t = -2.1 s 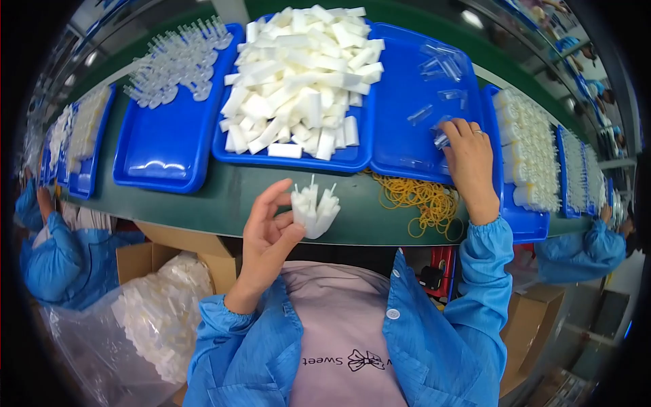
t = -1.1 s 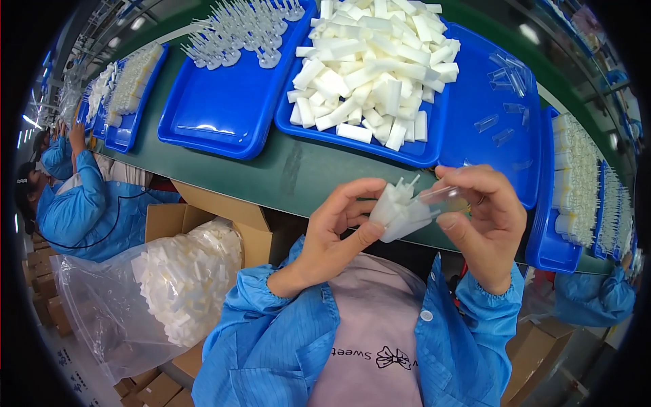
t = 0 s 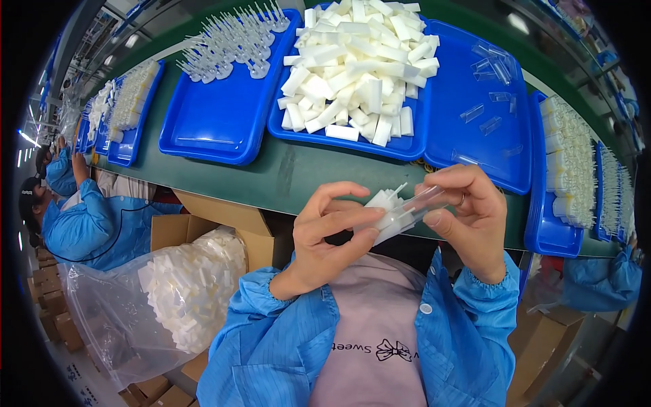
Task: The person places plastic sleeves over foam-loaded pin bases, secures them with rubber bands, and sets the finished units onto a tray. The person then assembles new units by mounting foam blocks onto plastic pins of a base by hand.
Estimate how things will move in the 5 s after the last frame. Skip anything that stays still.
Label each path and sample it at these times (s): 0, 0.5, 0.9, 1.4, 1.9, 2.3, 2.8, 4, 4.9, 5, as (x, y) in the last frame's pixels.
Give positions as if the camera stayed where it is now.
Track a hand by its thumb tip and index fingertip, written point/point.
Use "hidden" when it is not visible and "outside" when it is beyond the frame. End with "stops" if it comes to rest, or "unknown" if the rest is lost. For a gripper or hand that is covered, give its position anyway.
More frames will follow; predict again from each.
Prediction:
plastic pin base with white foam blocks: (384, 215) (386, 220) (388, 214) (380, 201) (381, 202) (382, 202) (381, 201) (411, 212) (403, 193) (400, 187)
clear plastic sleeve: (419, 205) (417, 209) (429, 201) (425, 198) (424, 196) (422, 197) (422, 195) (415, 226) (407, 205) (405, 199)
left hand: (370, 232)/(378, 211) (369, 231)/(378, 210) (382, 239)/(377, 203) (376, 211)/(379, 188) (376, 211)/(379, 191) (377, 213)/(379, 193) (381, 211)/(381, 192) (388, 231)/(381, 196) (385, 212)/(380, 170) (385, 208)/(379, 167)
right hand: (423, 217)/(428, 180) (421, 221)/(425, 186) (438, 212)/(442, 183) (429, 210)/(442, 181) (432, 209)/(439, 181) (434, 204)/(436, 177) (435, 201)/(436, 178) (431, 229)/(442, 216) (476, 171)/(481, 159) (470, 168)/(477, 159)

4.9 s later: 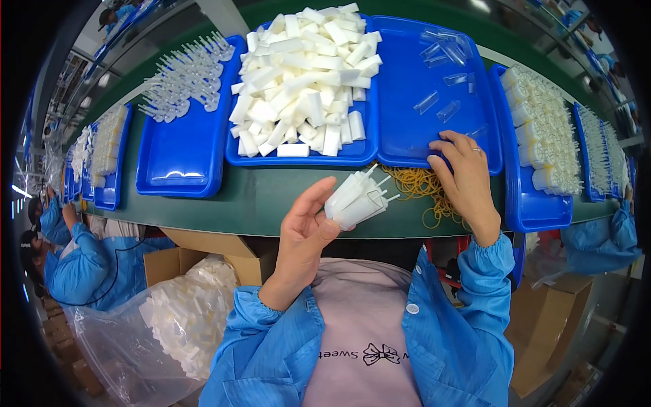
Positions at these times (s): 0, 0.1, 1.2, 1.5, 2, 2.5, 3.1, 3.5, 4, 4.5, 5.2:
plastic pin base with white foam blocks: (357, 199) (353, 194) (362, 208) (360, 213) (355, 217) (356, 232) (344, 213) (329, 214) (321, 208) (347, 192) (348, 199)
clear plastic sleeve: (363, 211) (360, 205) (371, 223) (371, 227) (366, 231) hidden hidden hidden hidden hidden hidden
clear plastic sleeve: (422, 153) (422, 153) (400, 193) (395, 201) (388, 202) (380, 220) (374, 213) (362, 209) (349, 207) (372, 185) (373, 203)
left hand: (339, 221)/(332, 180) (338, 218)/(332, 177) (351, 241)/(346, 203) (349, 243)/(345, 205) (341, 246)/(343, 211) (340, 252)/(347, 224) (343, 238)/(338, 210) (333, 229)/(329, 209) (321, 225)/(319, 206) (322, 209)/(316, 176) (333, 228)/(318, 190)
right hand: (437, 161)/(441, 148) (431, 159)/(437, 148) (411, 182)/(421, 188) (406, 193)/(422, 198) (398, 194)/(414, 196) (390, 207)/(402, 209) (383, 194)/(395, 199) (374, 189)/(383, 200) (362, 185)/(373, 194) (385, 165)/(387, 157) (394, 208)/(410, 188)

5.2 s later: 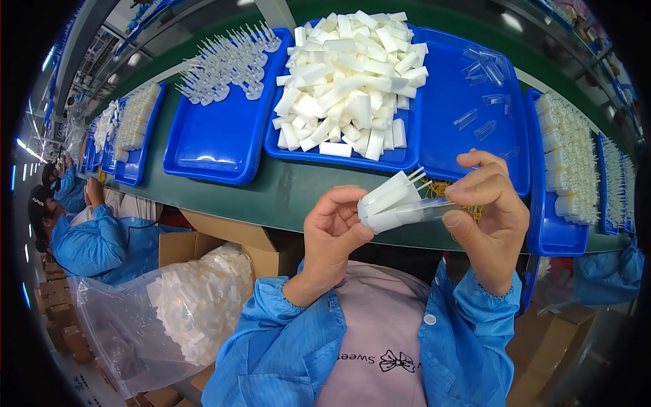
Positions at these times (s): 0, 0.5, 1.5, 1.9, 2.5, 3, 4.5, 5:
plastic pin base with white foam blocks: (391, 203) (396, 213) (377, 187) (389, 196) (405, 213) (407, 222) (404, 221) (408, 213)
clear plastic sleeve: (424, 210) (409, 226) (386, 199) (398, 209) hidden hidden hidden hidden
clear plastic sleeve: (510, 153) (510, 153) (502, 153) (499, 153) (464, 170) (451, 195) (441, 214) (443, 220)
left hand: (373, 230)/(362, 191) (381, 248)/(366, 208) (353, 207)/(355, 183) (366, 214)/(362, 175) (391, 247)/(385, 196) (392, 258)/(394, 212) (387, 253)/(398, 224) (384, 227)/(378, 193)
right hand: (439, 217)/(457, 200) (429, 229)/(442, 215) (507, 151)/(500, 127) (497, 161)/(498, 141) (457, 180)/(469, 140) (440, 208)/(456, 170) (450, 208)/(447, 195) (453, 220)/(464, 198)

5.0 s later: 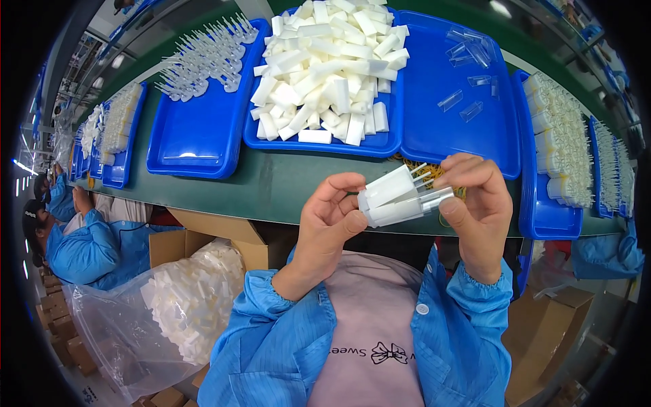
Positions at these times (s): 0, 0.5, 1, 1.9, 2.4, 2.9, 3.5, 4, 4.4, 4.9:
plastic pin base with white foam blocks: (391, 197) (399, 214) (378, 203) (367, 183) (374, 196) (378, 197) (385, 203) (393, 216) (389, 206) (382, 198)
clear plastic sleeve: (427, 203) (410, 231) (387, 220) (377, 197) hidden hidden hidden hidden hidden hidden
clear plastic sleeve: (471, 111) (471, 111) (471, 111) (480, 108) (445, 178) (435, 187) (430, 181) (444, 199) (439, 196) (433, 196)
left hand: (366, 213)/(359, 178) (376, 241)/(366, 203) (362, 232)/(351, 179) (350, 208)/(330, 159) (364, 227)/(354, 183) (369, 230)/(359, 188) (371, 232)/(377, 196) (379, 253)/(383, 209) (375, 241)/(367, 198) (351, 214)/(352, 174)
right hand: (438, 202)/(449, 179) (424, 237)/(443, 222) (401, 227)/(415, 208) (501, 102)/(481, 87) (434, 178)/(441, 129) (424, 187)/(428, 134) (418, 189)/(437, 132) (427, 211)/(455, 148) (436, 211)/(441, 161) (441, 200)/(451, 177)

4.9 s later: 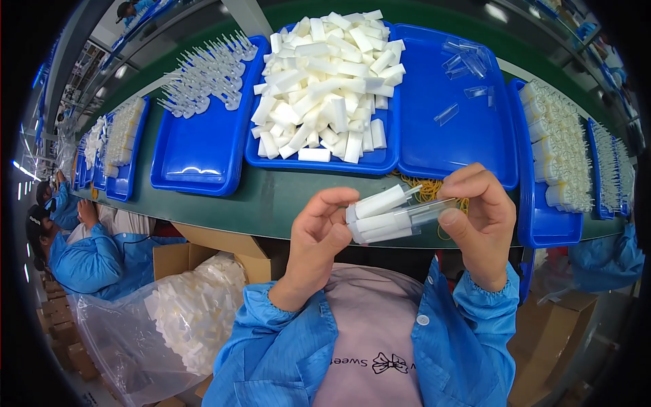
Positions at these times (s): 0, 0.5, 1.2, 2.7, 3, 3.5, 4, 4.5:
plastic pin base with white foam blocks: (379, 216) (390, 223) (396, 234) (370, 206) (371, 206) (377, 212) (373, 207) (385, 225)
clear plastic sleeve: (429, 213) (398, 238) (393, 251) hidden hidden hidden hidden hidden
clear plastic sleeve: (446, 114) (446, 114) (446, 114) (436, 179) (424, 190) (421, 190) (419, 184) (438, 219)
left hand: (350, 232)/(351, 193) (366, 251)/(357, 210) (375, 264)/(365, 224) (367, 244)/(354, 204) (366, 241)/(361, 208) (368, 248)/(374, 218) (369, 246)/(380, 220) (372, 260)/(386, 228)
right hand: (436, 217)/(446, 195) (423, 244)/(435, 226) (421, 257)/(430, 244) (443, 171)/(449, 148) (429, 183)/(434, 163) (427, 184)/(431, 160) (427, 177)/(427, 154) (440, 221)/(455, 193)

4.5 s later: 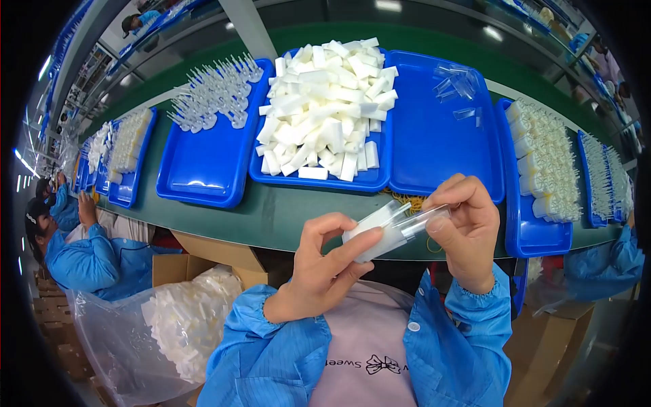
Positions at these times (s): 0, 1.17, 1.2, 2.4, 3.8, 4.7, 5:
plastic pin base with white foam blocks: (376, 231) (393, 220) (395, 221) (379, 231) (397, 233) (337, 220) (339, 229)
clear plastic sleeve: (423, 222) (424, 196) (424, 193) hidden hidden hidden hidden
yellow rubber band: hidden hidden hidden hidden (406, 209) (376, 267) (386, 237)
left hand: (365, 265)/(377, 232) (369, 242)/(362, 219) (373, 245)/(367, 219) (354, 203)/(399, 209) (413, 248)/(409, 205) (341, 229)/(364, 205) (302, 228)/(364, 207)
right hand: (425, 224)/(438, 199) (403, 238)/(431, 172) (401, 244)/(434, 170) (383, 256)/(379, 202) (416, 207)/(421, 210) (399, 293)/(401, 281) (437, 254)/(437, 196)

